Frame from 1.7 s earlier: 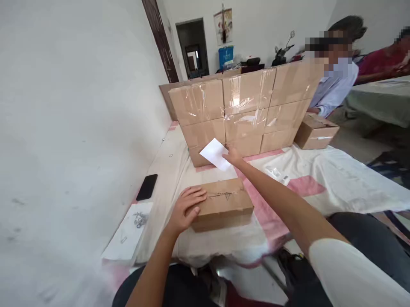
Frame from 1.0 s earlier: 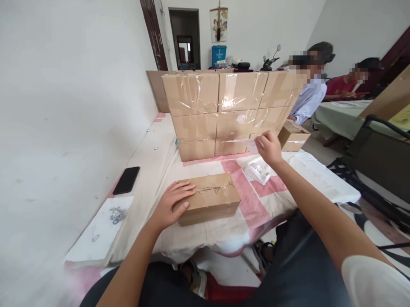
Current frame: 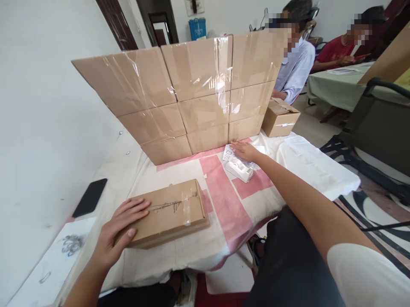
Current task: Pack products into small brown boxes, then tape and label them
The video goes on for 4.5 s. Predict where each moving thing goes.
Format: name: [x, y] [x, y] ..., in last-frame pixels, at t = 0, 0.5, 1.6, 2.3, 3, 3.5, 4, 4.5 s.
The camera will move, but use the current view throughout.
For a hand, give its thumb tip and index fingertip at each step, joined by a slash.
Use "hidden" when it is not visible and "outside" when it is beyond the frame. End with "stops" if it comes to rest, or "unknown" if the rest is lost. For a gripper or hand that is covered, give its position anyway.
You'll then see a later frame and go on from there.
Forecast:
white label sheet: [236, 154] [240, 152] [239, 152] [244, 151] [247, 151] stops
left hand: [135, 225]/[148, 212] [134, 229]/[148, 213] [134, 232]/[147, 215] [134, 234]/[147, 216] [134, 237]/[147, 218] [135, 233]/[148, 216] stops

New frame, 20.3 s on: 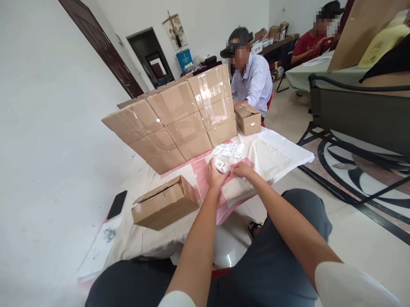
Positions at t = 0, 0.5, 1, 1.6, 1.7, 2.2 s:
strip of clear tape: hidden [205, 199] [171, 244] [158, 227] [151, 217] [154, 197]
left hand: [228, 172]/[213, 157] [209, 202]/[200, 188] [168, 253]/[173, 248] [136, 243]/[138, 249] [129, 238]/[129, 245] [137, 211]/[133, 206]
right hand: [228, 168]/[230, 168] [213, 193]/[210, 197] [179, 249]/[179, 249] [178, 210]/[178, 209] [172, 201]/[168, 197] [169, 197]/[164, 193]

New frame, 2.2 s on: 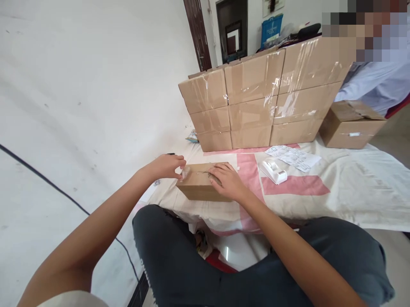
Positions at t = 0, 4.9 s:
strip of clear tape: [198, 171] [223, 174]
right hand: [212, 179]/[208, 173] [232, 182]/[233, 183]

